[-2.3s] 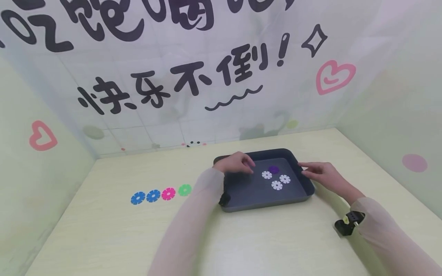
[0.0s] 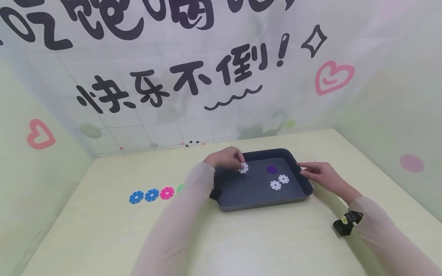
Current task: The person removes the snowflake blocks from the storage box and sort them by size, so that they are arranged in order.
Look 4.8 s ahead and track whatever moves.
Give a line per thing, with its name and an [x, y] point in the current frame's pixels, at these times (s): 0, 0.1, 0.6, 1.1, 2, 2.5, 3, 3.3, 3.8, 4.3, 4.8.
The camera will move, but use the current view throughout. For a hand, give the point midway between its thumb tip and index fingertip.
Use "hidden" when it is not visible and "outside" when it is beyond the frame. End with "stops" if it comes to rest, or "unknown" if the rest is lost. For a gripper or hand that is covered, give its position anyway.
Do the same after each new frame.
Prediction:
white snowflake block: [243, 168] [238, 166] [203, 170] [161, 177] [123, 197] stops
left hand: [243, 167] [238, 166] [203, 168] [160, 176] [120, 197] [121, 198] [123, 190] [142, 179] [191, 171] [239, 169] [263, 169]

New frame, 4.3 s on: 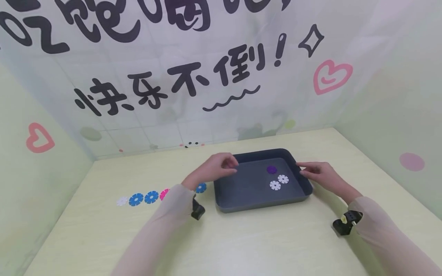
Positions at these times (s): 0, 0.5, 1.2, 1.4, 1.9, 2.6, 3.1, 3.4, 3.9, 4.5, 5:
white snowflake block: [275, 185] [275, 185] [275, 185] [276, 185] [275, 186] [265, 181] [228, 171] [207, 172] [166, 176] [121, 193] [106, 201]
left hand: [237, 169] [262, 170] [277, 183] [277, 184] [275, 186] [265, 179] [227, 170] [205, 170] [166, 176] [120, 192] [104, 200]

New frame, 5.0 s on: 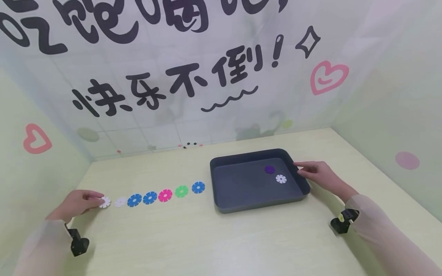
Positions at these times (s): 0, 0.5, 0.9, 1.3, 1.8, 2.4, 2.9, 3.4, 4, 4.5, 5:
left hand: [102, 201] [106, 201] [106, 201] [106, 201] [104, 200] [134, 186] [182, 176] [223, 166] [253, 159] [261, 164] [270, 167]

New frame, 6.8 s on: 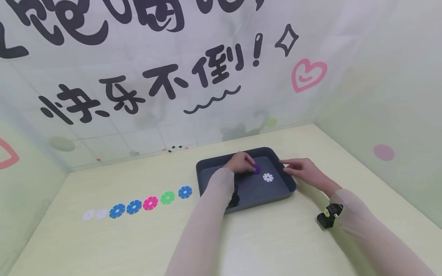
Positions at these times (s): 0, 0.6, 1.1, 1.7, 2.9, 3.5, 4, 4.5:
purple snowflake block: [256, 168] [240, 163] [218, 161] [182, 161] [83, 199] [70, 216] [74, 216] [75, 216]
left hand: [256, 169] [240, 161] [216, 158] [180, 160] [79, 198] [67, 213] [70, 215] [72, 215]

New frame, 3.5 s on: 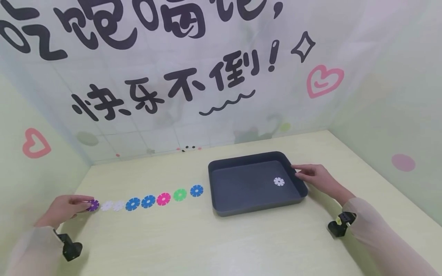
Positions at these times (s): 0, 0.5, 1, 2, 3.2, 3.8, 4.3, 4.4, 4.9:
left hand: [89, 203] [92, 205] [93, 206] [114, 182] [247, 166] [271, 171] [278, 174] [279, 175] [281, 179]

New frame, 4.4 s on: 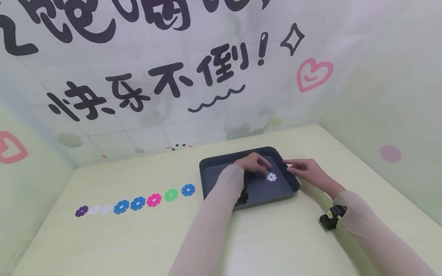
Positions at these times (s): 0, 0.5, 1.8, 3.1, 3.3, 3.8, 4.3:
white snowflake block: [271, 177] [272, 177] [254, 172] [138, 179] [119, 186] [83, 195] hidden
left hand: [271, 171] [273, 175] [255, 171] [136, 178] [118, 186] [78, 198] unknown

